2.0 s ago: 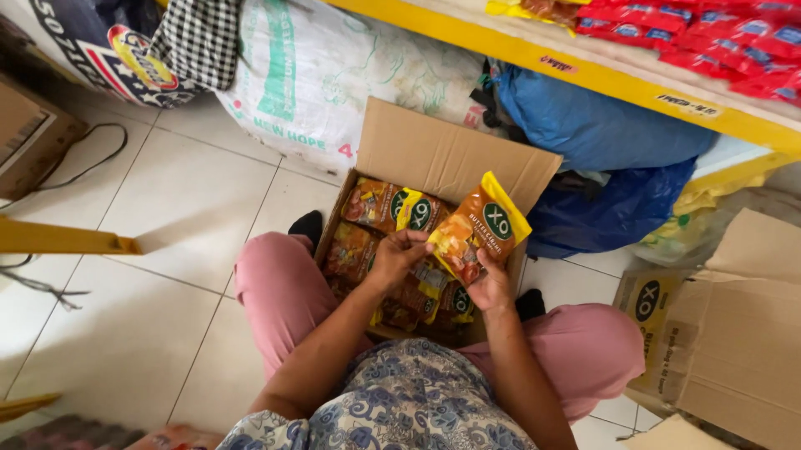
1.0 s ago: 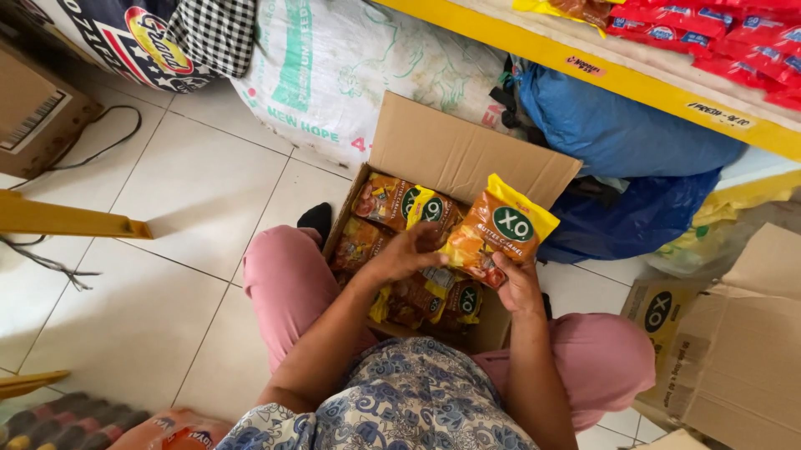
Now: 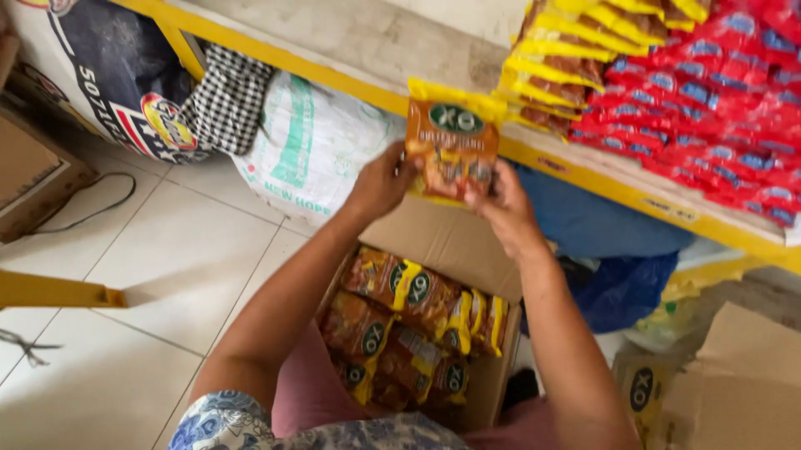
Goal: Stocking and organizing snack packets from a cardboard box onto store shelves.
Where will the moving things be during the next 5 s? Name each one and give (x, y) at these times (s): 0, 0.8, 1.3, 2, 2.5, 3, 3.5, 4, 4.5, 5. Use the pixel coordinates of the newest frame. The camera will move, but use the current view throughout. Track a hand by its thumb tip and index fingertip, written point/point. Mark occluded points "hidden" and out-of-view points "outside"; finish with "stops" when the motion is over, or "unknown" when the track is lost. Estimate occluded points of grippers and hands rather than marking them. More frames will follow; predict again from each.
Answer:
yellow-brown XO butter caramel packet: (452, 141) (427, 8) (390, 14) hidden hidden hidden hidden hidden hidden hidden
yellow-brown XO butter caramel packet: (409, 363) (409, 363) (409, 363) (409, 363) (409, 363) (407, 361) (404, 358) (420, 357) (419, 340) (434, 341)
left hand: (421, 161)/(411, 147) (441, 62)/(437, 56) (443, 91)/(451, 81) (437, 224)/(444, 197) (423, 391)/(420, 381) (407, 383)/(409, 372) (407, 378)/(417, 354) (427, 350)/(426, 331) (417, 311)/(424, 306) (431, 346)/(434, 318)
right hand: (469, 193)/(478, 164) (467, 126)/(472, 91) (461, 134)/(479, 101) (481, 250)/(487, 229) (431, 368)/(432, 358) (422, 387)/(428, 383) (426, 372)/(425, 381) (463, 342)/(459, 343) (454, 349)/(451, 340) (464, 339)/(454, 330)

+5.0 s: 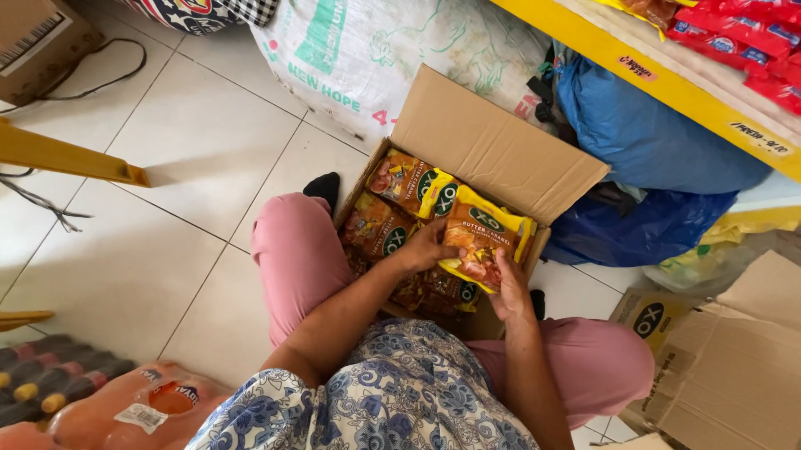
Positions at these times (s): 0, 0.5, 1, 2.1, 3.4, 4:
yellow-brown XO butter caramel packet: (483, 240) (496, 238) (481, 217) outside outside outside
left hand: (464, 254)/(467, 229) (465, 254)/(468, 230) (460, 230)/(458, 214) outside outside outside
right hand: (499, 250)/(486, 242) (489, 255)/(494, 235) (483, 252)/(483, 240) (532, 0)/outside outside (478, 3)/outside

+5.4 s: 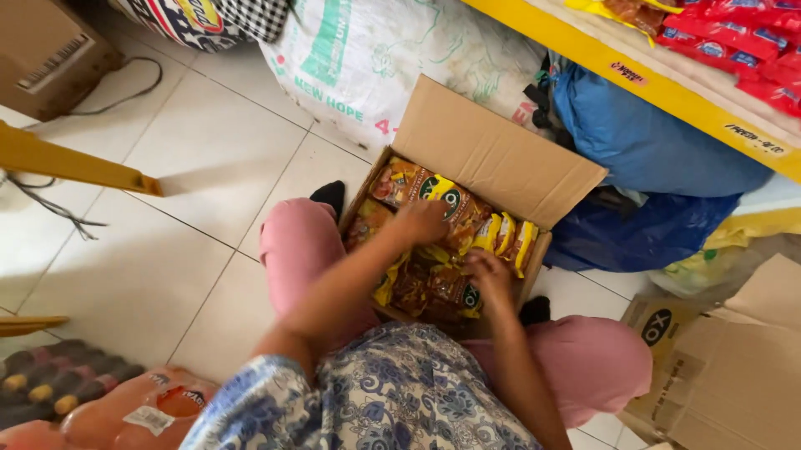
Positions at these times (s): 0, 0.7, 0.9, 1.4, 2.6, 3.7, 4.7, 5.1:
yellow-brown XO butter caramel packet: (461, 212) (461, 212) (461, 212) (449, 212) (479, 258) (465, 271) (478, 269) (470, 265)
left hand: (448, 229)/(448, 215) (445, 264)/(440, 259) (443, 247)/(437, 248) (439, 231)/(437, 234) (462, 252)/(464, 240) (451, 215)/(448, 219) (461, 230)/(457, 225) (459, 218)/(459, 218)
right hand: (473, 257)/(470, 252) (469, 247)/(451, 249) (462, 251)/(451, 253) (449, 255)/(441, 261) (521, 235)/(517, 230) (509, 238)/(505, 227) (522, 237)/(518, 227) (517, 235)/(509, 225)

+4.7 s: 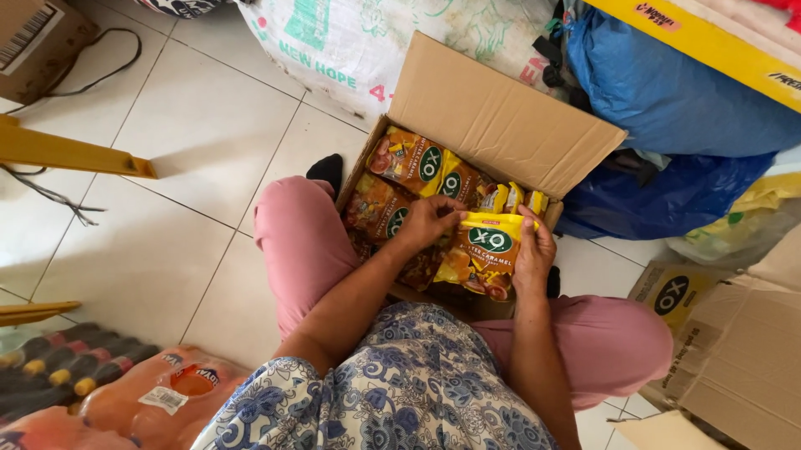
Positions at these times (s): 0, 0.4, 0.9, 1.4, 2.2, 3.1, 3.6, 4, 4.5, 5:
yellow-brown XO butter caramel packet: (483, 254) (475, 251) (461, 233) (475, 220) (474, 186) outside outside outside outside outside
left hand: (464, 215)/(460, 210) (461, 203)/(461, 202) (439, 184)/(439, 188) (471, 233)/(465, 202) (458, 216)/(456, 193) outside outside outside outside outside
right hand: (528, 220)/(523, 209) (522, 218)/(514, 207) (487, 239)/(485, 223) (501, 229)/(505, 212) (496, 224)/(496, 211) outside outside outside outside outside

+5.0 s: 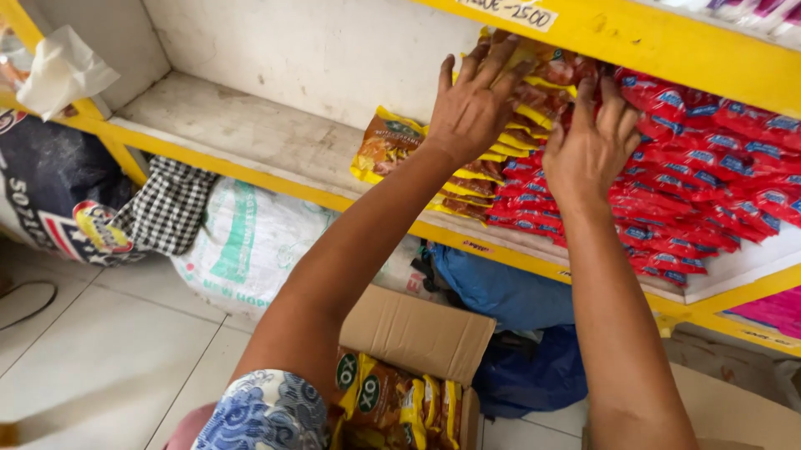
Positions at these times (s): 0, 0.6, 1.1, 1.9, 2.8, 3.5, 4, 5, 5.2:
yellow-brown XO butter caramel packet: outside outside outside outside outside outside (412, 430) (405, 442) (403, 441)
left hand: (510, 107)/(523, 66) (427, 362)/(435, 342) outside outside outside outside outside/(406, 436) (391, 420)/(390, 407) (384, 411)/(386, 405)
right hand: (559, 131)/(585, 90) (468, 373)/(468, 364) outside outside outside outside (452, 412)/(445, 404) (436, 414)/(436, 412) (441, 413)/(441, 410)

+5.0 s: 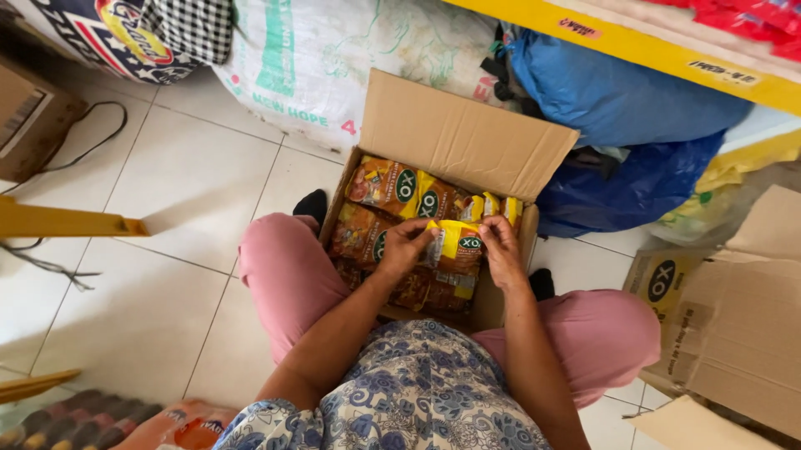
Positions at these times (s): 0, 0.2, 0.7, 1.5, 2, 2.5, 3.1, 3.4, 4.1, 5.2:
yellow-brown XO butter caramel packet: (453, 246) (452, 244) (435, 235) (436, 240) (438, 256) (458, 232) (457, 230) (447, 216) (440, 211) (436, 207)
left hand: (437, 233)/(436, 223) (430, 224)/(431, 220) (413, 211)/(413, 212) (413, 210)/(414, 210) (417, 215)/(409, 207) (446, 255)/(437, 230) (440, 241)/(441, 237) (422, 221)/(430, 217) (417, 220)/(426, 218) (413, 219)/(410, 211)
right hand: (483, 227)/(483, 226) (488, 225)/(489, 222) (463, 239)/(465, 219) (470, 232)/(470, 230) (471, 235)/(468, 241) (496, 223)/(495, 224) (499, 223)/(498, 221) (470, 232)/(473, 231) (467, 236)/(466, 235) (499, 226)/(488, 235)

